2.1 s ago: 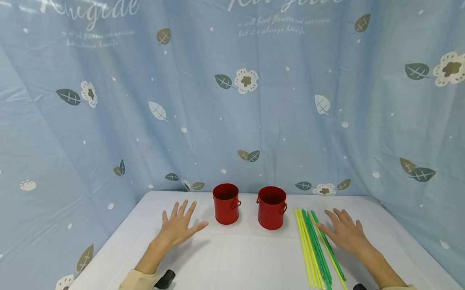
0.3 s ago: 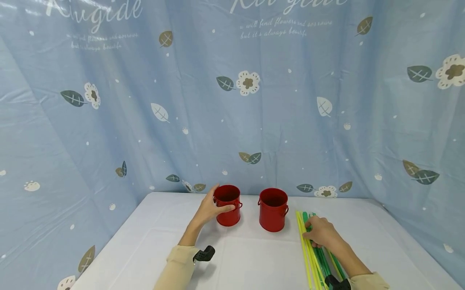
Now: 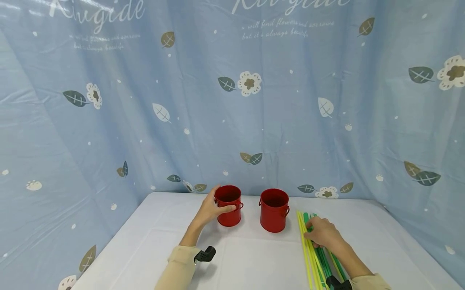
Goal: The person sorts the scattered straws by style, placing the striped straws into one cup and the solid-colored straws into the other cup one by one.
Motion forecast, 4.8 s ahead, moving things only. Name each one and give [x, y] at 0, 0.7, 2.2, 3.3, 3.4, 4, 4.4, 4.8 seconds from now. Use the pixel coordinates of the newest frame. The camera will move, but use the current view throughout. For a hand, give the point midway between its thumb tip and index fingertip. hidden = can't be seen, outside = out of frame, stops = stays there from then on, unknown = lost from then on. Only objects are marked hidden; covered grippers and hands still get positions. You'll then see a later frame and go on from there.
yellow wrapped straw: [312, 251] [314, 248] [301, 212] [270, 190] [267, 186] [255, 167] [250, 156] [243, 159]
right hand: [306, 234] [308, 230] [300, 202] [268, 177] [266, 175] [255, 158] [250, 147] [243, 148]

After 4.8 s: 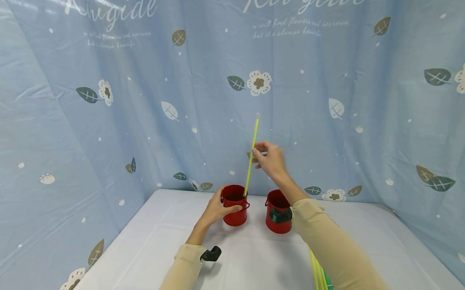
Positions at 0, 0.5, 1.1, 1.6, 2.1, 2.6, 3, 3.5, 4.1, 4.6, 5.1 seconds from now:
yellow wrapped straw: [251, 159] [246, 172] [243, 183] stops
right hand: [251, 148] [245, 161] [242, 175] [243, 179] [243, 179] [248, 177] [259, 178] [280, 188] [300, 207] [303, 222] [306, 231]

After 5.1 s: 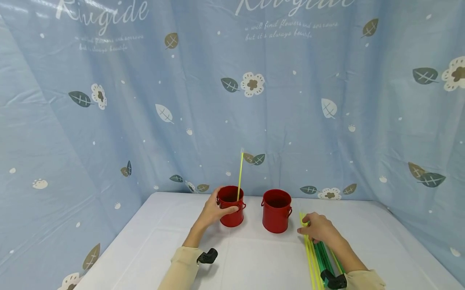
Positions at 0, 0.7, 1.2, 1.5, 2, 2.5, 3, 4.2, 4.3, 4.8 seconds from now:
yellow wrapped straw: [311, 252] [312, 253] [312, 253] [312, 253] [312, 251] [317, 248] [318, 241] [314, 227] [313, 223] [296, 219]
right hand: [301, 230] [303, 235] [304, 236] [305, 235] [306, 234] [310, 230] [313, 228] [310, 211] [308, 210] [292, 208]

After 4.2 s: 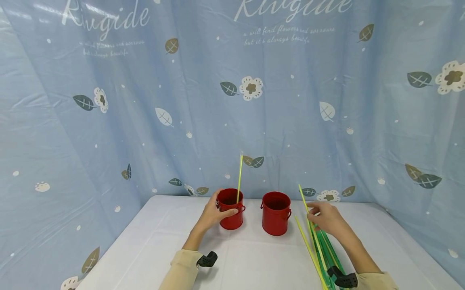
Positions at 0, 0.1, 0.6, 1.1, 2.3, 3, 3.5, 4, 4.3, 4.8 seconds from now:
yellow wrapped straw: [312, 228] [310, 224] [294, 219] [279, 219] [256, 180] [248, 168] [243, 185] [239, 188] stops
right hand: [308, 213] [306, 211] [290, 210] [275, 211] [255, 174] [249, 165] [242, 182] [237, 188] [237, 188] [242, 190]

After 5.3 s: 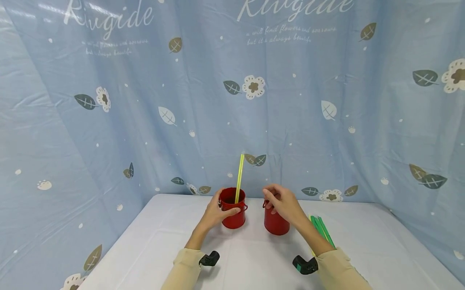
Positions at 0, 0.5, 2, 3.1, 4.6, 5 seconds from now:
yellow wrapped straw: [301, 229] [301, 229] [301, 229] [312, 253] [316, 243] [315, 230]
right hand: [262, 194] [282, 198] [302, 229] [304, 236] [308, 223] [311, 212]

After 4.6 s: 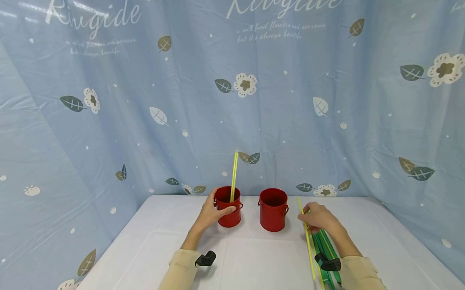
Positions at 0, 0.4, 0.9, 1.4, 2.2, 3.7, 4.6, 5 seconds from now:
yellow wrapped straw: [307, 239] [306, 226] [298, 217] [287, 216] [264, 210] [240, 182] [238, 186] [238, 186]
right hand: [303, 219] [305, 208] [299, 194] [287, 194] [260, 197] [238, 177] [236, 184] [238, 181]

